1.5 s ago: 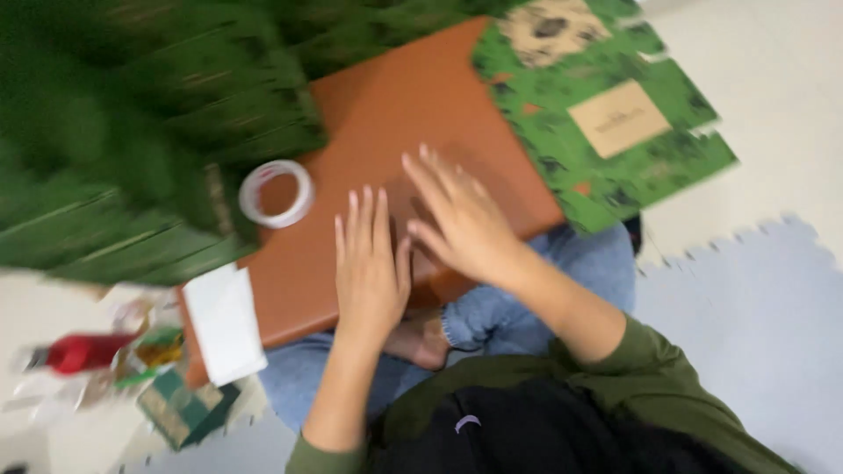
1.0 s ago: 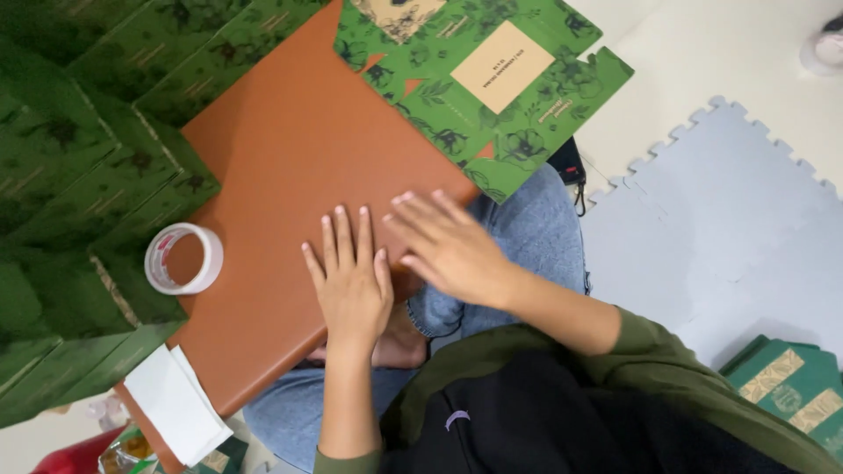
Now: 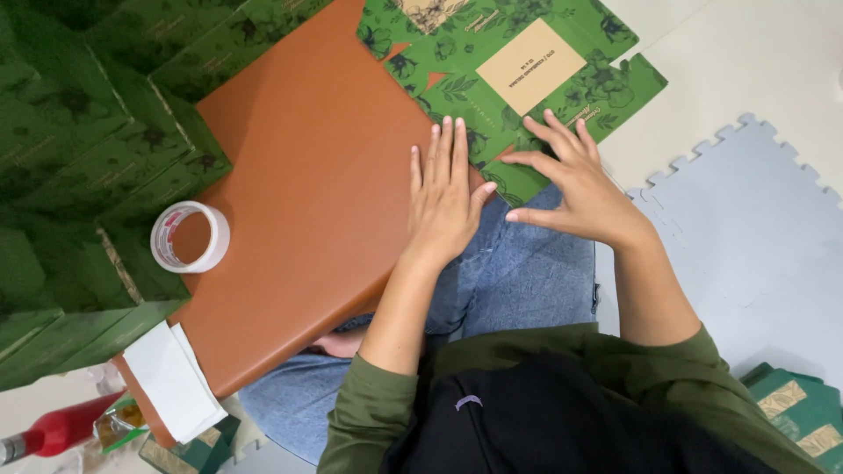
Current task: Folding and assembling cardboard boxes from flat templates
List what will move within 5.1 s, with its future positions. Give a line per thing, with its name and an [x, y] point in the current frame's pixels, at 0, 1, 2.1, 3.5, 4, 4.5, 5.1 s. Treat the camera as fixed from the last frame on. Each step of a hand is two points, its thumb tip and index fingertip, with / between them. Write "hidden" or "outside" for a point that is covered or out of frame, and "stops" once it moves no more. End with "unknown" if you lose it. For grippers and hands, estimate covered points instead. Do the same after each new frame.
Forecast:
green floral cardboard box template: [511, 55] [511, 55] [511, 55] [395, 112] [350, 165] [340, 175] [354, 165]
left hand: [491, 184]/[458, 125] [483, 174]/[454, 117] [488, 173]/[457, 115] [386, 302]/[323, 249] [364, 316]/[341, 269] [319, 290]/[317, 292] [323, 267]/[268, 234]
right hand: [505, 220]/[505, 162] [498, 214]/[499, 157] [501, 201]/[501, 154] [534, 134]/[523, 139] [485, 224]/[479, 190] [471, 179]/[469, 152] [359, 300]/[343, 231]

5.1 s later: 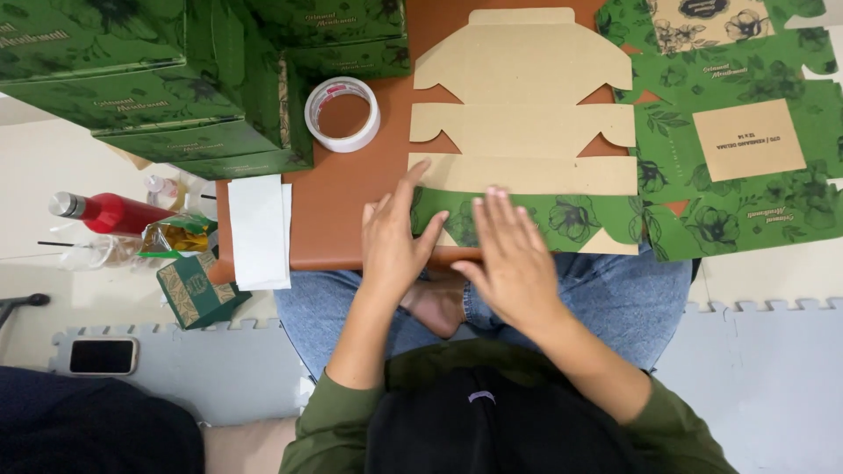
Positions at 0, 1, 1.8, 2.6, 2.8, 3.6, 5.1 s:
green floral cardboard box template: [523, 151] [505, 175] [505, 169] [508, 165] [516, 160] [481, 211] [537, 129]
left hand: [443, 218]/[424, 164] [478, 223]/[438, 159] [508, 202]/[503, 149] [517, 215]/[549, 177] [511, 210]/[552, 164] [473, 286]/[489, 267] [559, 246]/[560, 156]
right hand: [451, 264]/[477, 200] [572, 220]/[584, 179] [538, 207]/[575, 157] [576, 193]/[600, 174] [608, 162]/[611, 155] [519, 272]/[514, 206] [645, 25]/outside

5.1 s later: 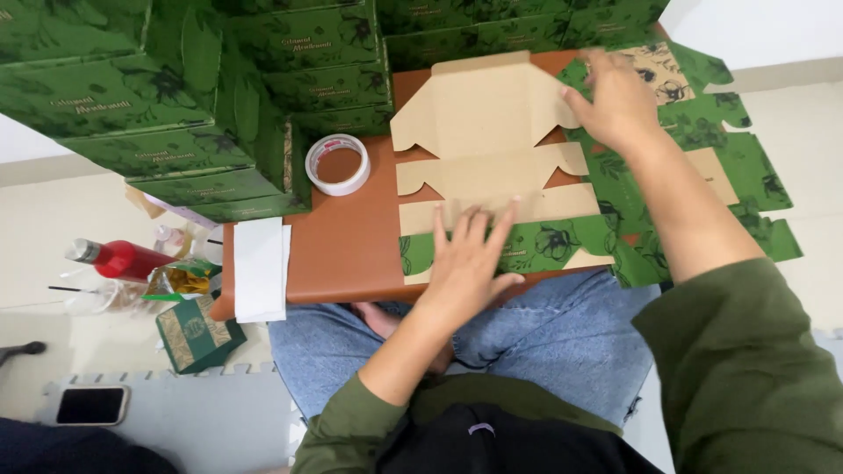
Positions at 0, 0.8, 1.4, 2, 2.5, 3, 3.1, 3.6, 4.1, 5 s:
left hand: [520, 279]/[511, 199] [506, 261]/[512, 245] [457, 267]/[463, 262] [480, 264]/[451, 257] [475, 255]/[461, 220] [465, 183]/[455, 150] [464, 185]/[448, 148] [458, 160]/[446, 128] [465, 151]/[452, 125] [454, 115]/[451, 84]
right hand: [572, 92]/[585, 55] [580, 260]/[574, 248] [546, 250]/[536, 240] [549, 254]/[540, 216] [552, 193]/[518, 158] [541, 177]/[511, 145] [544, 162]/[508, 130] [515, 131]/[513, 117] [515, 128]/[510, 92] [592, 133]/[575, 133]

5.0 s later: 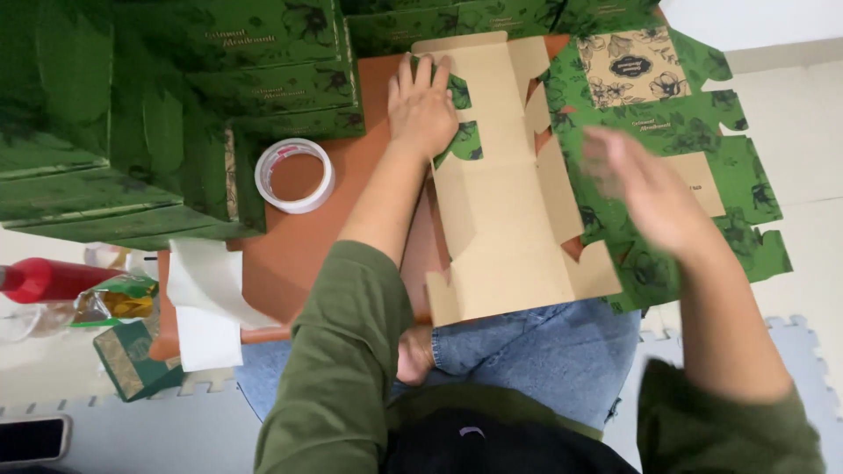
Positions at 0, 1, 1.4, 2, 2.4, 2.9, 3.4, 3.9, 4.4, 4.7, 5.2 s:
green floral cardboard box template: [498, 184] [487, 215] [488, 211] [483, 207] [484, 210] [490, 240] [435, 230] [427, 229] [426, 226] [423, 218] [428, 217]
left hand: [445, 95]/[442, 57] [345, 256]/[340, 214] [522, 292]/[521, 293] [527, 272]/[525, 271] [531, 279]/[536, 256] [482, 322]/[484, 321] [452, 377]/[452, 339] [420, 355]/[416, 351] [421, 313]/[424, 319] [421, 310]/[415, 307] [421, 307]/[421, 300]
right hand: [613, 141]/[590, 130] [653, 160]/[671, 102] [651, 291]/[636, 266] [605, 272]/[610, 270] [595, 282]/[590, 287] [666, 279]/[650, 256] [504, 379]/[489, 359] [445, 295]/[449, 290] [455, 282]/[434, 285] [526, 249]/[510, 220] [480, 250]/[469, 262]

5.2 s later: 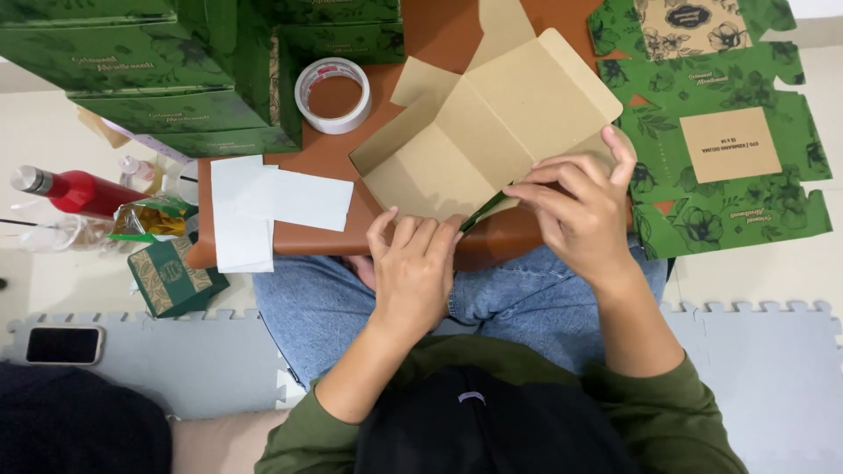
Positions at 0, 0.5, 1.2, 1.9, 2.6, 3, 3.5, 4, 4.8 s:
green floral cardboard box template: [474, 145] [466, 143] [517, 158] [506, 167] [502, 164] [496, 158] [502, 145] [502, 129] [502, 129]
left hand: [460, 227]/[460, 222] [465, 235]/[467, 220] [477, 299]/[483, 260] [476, 227]/[475, 226] [489, 231]/[474, 232] [509, 285]/[503, 240] [433, 238]/[426, 216] [351, 265]/[352, 227] [348, 225]/[323, 182]
right hand: [521, 181]/[509, 192] [476, 204]/[470, 206] [523, 277]/[523, 231] [526, 248]/[510, 236] [513, 248]/[500, 230] [524, 282]/[512, 235] [553, 244]/[533, 224] [535, 261]/[539, 232] [491, 288]/[488, 266]

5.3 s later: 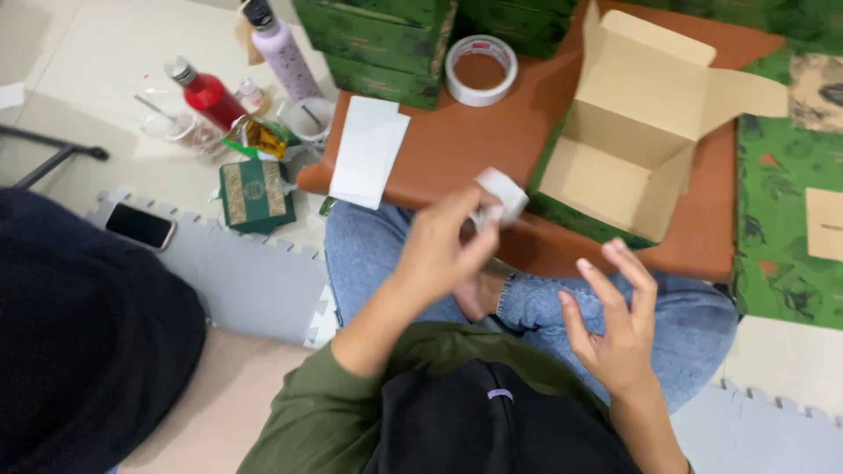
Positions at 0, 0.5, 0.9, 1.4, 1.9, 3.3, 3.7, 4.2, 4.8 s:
green floral cardboard box template: [622, 151] [622, 151] [622, 151] [622, 151] [643, 132] [646, 167] [664, 162] [643, 163] [651, 155]
white paper slip: [498, 198] [611, 241] [630, 152] [597, 165] [608, 164] hidden hidden hidden hidden
left hand: [490, 228]/[493, 208] [577, 212]/[583, 141] [599, 112]/[617, 114] [586, 124]/[589, 132] [579, 115]/[567, 124] [549, 174]/[581, 91] [556, 192]/[584, 140] [564, 193]/[560, 185] [549, 199]/[561, 182]
right hand: [563, 291]/[583, 263] [604, 280]/[654, 223] [685, 149]/[670, 154] [647, 138]/[637, 147] [769, 77]/[838, 28] [675, 221]/[700, 167] [695, 228]/[723, 192] [676, 234]/[676, 224] [663, 246]/[685, 237]

